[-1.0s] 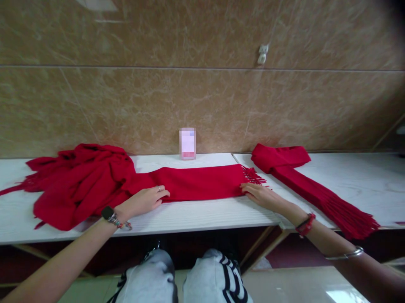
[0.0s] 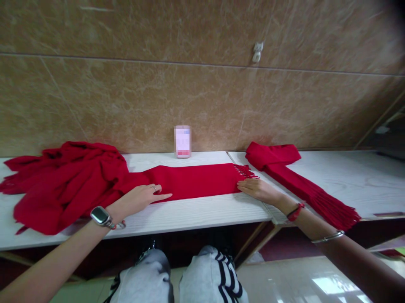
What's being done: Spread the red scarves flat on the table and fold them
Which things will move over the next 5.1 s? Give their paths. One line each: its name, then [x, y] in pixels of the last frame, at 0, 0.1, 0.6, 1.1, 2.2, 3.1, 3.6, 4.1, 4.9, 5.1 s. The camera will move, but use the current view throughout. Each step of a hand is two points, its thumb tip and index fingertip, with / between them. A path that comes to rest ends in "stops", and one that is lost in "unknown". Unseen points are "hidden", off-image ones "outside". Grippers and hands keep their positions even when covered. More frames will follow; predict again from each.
red fringed scarf: [189, 181] [189, 182] [188, 182] [189, 183] [189, 184] [190, 186] [193, 187] [191, 184] [190, 189] [188, 190]
left hand: [150, 195]/[171, 195] [150, 195]/[171, 195] [148, 197]/[169, 197] [146, 197]/[168, 199] [150, 198]/[161, 196] [177, 178]/[181, 180] [189, 181]/[189, 172] [181, 180]/[182, 171] [198, 173]/[198, 166] [198, 177]/[199, 170]
right hand: [246, 191]/[237, 190] [247, 191]/[237, 190] [248, 192]/[237, 191] [250, 194]/[239, 195] [249, 196]/[240, 195] [236, 181]/[230, 181] [209, 179]/[206, 170] [242, 171]/[238, 168] [209, 177]/[205, 171] [214, 175]/[209, 171]

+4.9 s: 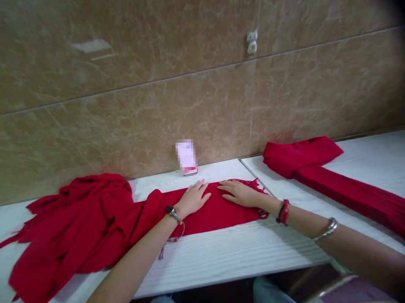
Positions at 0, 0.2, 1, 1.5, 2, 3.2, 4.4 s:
red fringed scarf: [201, 215] [200, 217] [191, 220] stops
right hand: [223, 197]/[216, 190] [228, 194]/[221, 189] [233, 199]/[232, 201] [229, 192]/[225, 191] [234, 185]/[233, 186] [233, 204]/[234, 208] [256, 206]/[260, 212]

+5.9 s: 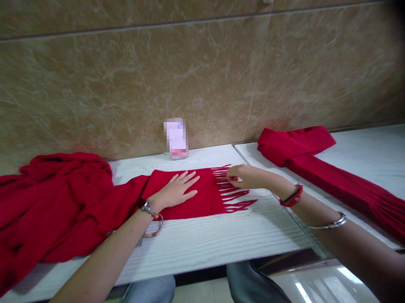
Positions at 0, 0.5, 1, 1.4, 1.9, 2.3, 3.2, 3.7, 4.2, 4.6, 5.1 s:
right hand: [234, 181]/[233, 186] [239, 189]/[240, 196] [242, 200]/[243, 208] [240, 208]/[242, 217] [235, 201]/[237, 209] [240, 186]/[239, 192] [231, 177]/[228, 181] [226, 178]/[223, 181] [222, 178]/[215, 179] [232, 170]/[226, 172] [224, 174]/[220, 175]

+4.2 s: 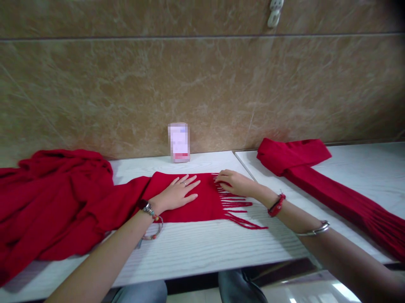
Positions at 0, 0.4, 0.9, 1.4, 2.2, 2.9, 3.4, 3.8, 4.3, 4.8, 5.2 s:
red fringed scarf: [180, 211] [180, 212] [180, 213] [180, 212] [182, 211] [182, 210] [182, 211] [182, 211] [182, 209] [182, 208] [186, 205]
right hand: [223, 183]/[216, 184] [233, 177]/[227, 178] [225, 179]/[221, 181] [223, 177]/[221, 179] [223, 178]/[220, 177] [219, 180]/[215, 174] [215, 192]/[208, 180] [225, 185]/[217, 179] [224, 196]/[220, 177] [221, 195]/[216, 179] [211, 194]/[205, 176]

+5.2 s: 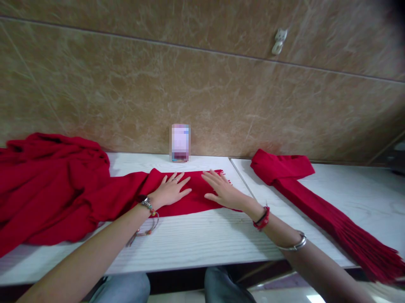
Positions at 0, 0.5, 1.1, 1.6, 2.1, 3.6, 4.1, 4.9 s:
red fringed scarf: [181, 204] [188, 193] [190, 190] [190, 191] [190, 191] [191, 190] [191, 190] [192, 194]
right hand: [207, 194]/[202, 177] [215, 190]/[211, 176] [230, 181]/[227, 173] [224, 189]/[217, 183] [222, 191]/[213, 182] [231, 192]/[227, 194] [229, 185]/[226, 187] [208, 202]/[201, 187]

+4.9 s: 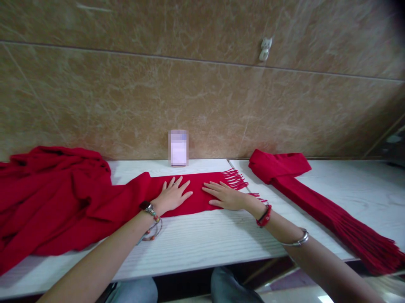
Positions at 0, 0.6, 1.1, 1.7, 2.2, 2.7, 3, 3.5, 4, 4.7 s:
right hand: [209, 204]/[201, 190] [212, 203]/[205, 187] [220, 194]/[214, 180] [201, 187]/[199, 175] [221, 180]/[216, 175] [210, 193]/[203, 181] [226, 184]/[220, 179] [205, 200]/[198, 187] [215, 194]/[210, 183] [226, 191]/[221, 185]

